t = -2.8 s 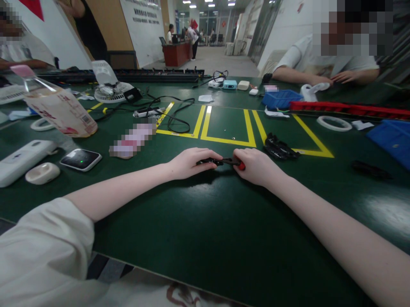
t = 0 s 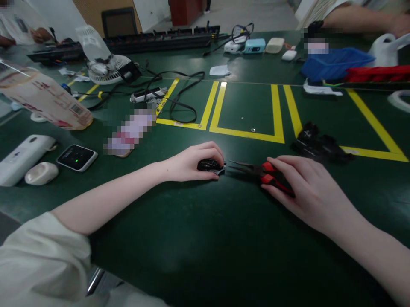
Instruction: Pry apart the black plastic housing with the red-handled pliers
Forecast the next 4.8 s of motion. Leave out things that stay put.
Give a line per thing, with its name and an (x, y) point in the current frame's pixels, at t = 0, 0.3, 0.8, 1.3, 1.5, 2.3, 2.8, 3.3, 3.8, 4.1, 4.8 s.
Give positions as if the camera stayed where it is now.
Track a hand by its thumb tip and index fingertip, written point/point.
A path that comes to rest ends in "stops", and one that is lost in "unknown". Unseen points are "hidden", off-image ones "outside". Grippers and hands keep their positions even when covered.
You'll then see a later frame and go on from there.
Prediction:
red and black long-nose pliers: (266, 174) (270, 175) (266, 174) (264, 173) (267, 171) (280, 173) (276, 177) (265, 179) (262, 185) stops
black plastic housing: (211, 166) (212, 167) (213, 170) (215, 169) (217, 167) (205, 146) (219, 170) (215, 170) (215, 174) stops
left hand: (217, 177)/(222, 168) (218, 178)/(222, 166) (219, 182)/(232, 157) (219, 180)/(219, 163) (221, 179)/(221, 164) (210, 152)/(211, 142) (218, 182)/(227, 164) (220, 182)/(220, 167) (219, 184)/(220, 168) (218, 184)/(219, 168) (219, 186)/(226, 167)
right hand: (268, 187)/(264, 161) (269, 187)/(267, 163) (265, 184)/(263, 163) (262, 184)/(261, 159) (262, 184)/(264, 161) (271, 182)/(273, 159) (269, 186)/(268, 162) (260, 190)/(259, 168) (258, 196)/(257, 173) stops

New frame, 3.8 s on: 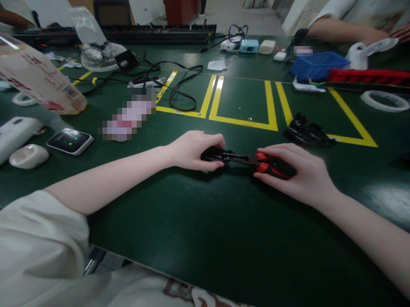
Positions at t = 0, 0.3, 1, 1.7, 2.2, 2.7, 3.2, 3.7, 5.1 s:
black plastic housing: (217, 155) (216, 155) (216, 155) (216, 163) (217, 159) (217, 159) (221, 166) (222, 165) (222, 161)
left hand: (221, 164)/(221, 150) (220, 164)/(221, 150) (221, 167)/(228, 149) (223, 174)/(229, 160) (224, 169)/(230, 155) (222, 165)/(230, 156) (222, 166)/(230, 159) (222, 167)/(229, 159) (223, 164)/(231, 155)
right hand: (258, 173)/(257, 152) (257, 174)/(256, 153) (257, 175)/(256, 155) (257, 180)/(253, 157) (256, 178)/(253, 156) (256, 177)/(253, 156) (254, 182)/(250, 158) (253, 181)/(251, 155) (256, 175)/(258, 158)

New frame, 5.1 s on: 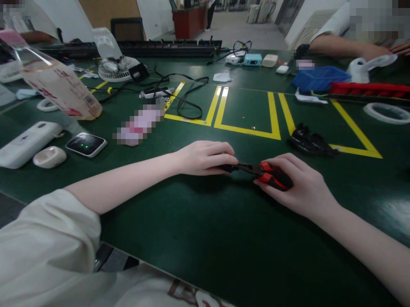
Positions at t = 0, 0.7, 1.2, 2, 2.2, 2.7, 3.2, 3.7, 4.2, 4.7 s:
right hand: (259, 183)/(262, 166) (258, 183)/(260, 169) (258, 184)/(259, 168) (259, 184)/(259, 168) (259, 184)/(260, 168) (259, 183)/(261, 167) (260, 181)/(262, 164) (260, 181)/(261, 166) (257, 180)/(259, 161) (171, 202)/(157, 189)

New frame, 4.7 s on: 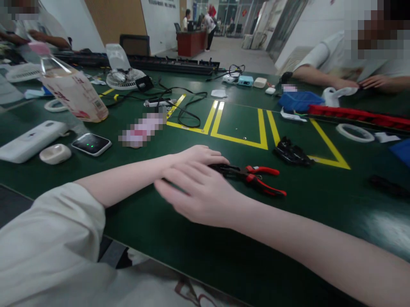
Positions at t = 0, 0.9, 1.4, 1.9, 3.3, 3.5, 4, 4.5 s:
red and black long-nose pliers: (252, 176) (252, 176) (252, 176) (252, 176) (255, 184) stops
right hand: (172, 195)/(160, 183) (220, 235)/(211, 227) unknown

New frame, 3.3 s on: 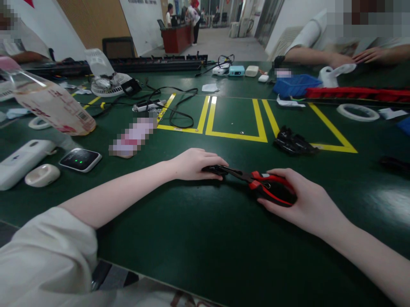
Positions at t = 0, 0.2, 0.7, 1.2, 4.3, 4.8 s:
small white earbud: hidden hidden hidden hidden (149, 189) (161, 202)
left hand: (220, 179)/(227, 167) (221, 179)/(227, 168) (220, 179)/(228, 167) (221, 179)/(227, 166) (151, 190)/(153, 181) (158, 194)/(164, 191)

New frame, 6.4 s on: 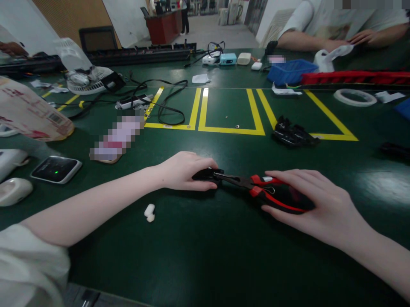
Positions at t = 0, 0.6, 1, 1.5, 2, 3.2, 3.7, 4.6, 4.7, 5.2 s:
black plastic housing: (208, 176) (208, 176) (208, 178) (208, 179) (209, 177) (217, 163) (216, 165) (212, 173) stops
left hand: (215, 187)/(215, 172) (216, 188)/(215, 174) (215, 196)/(216, 173) (214, 192)/(215, 174) (214, 191)/(218, 171) (207, 159)/(220, 150) (222, 185)/(224, 148) (221, 193)/(226, 159) stops

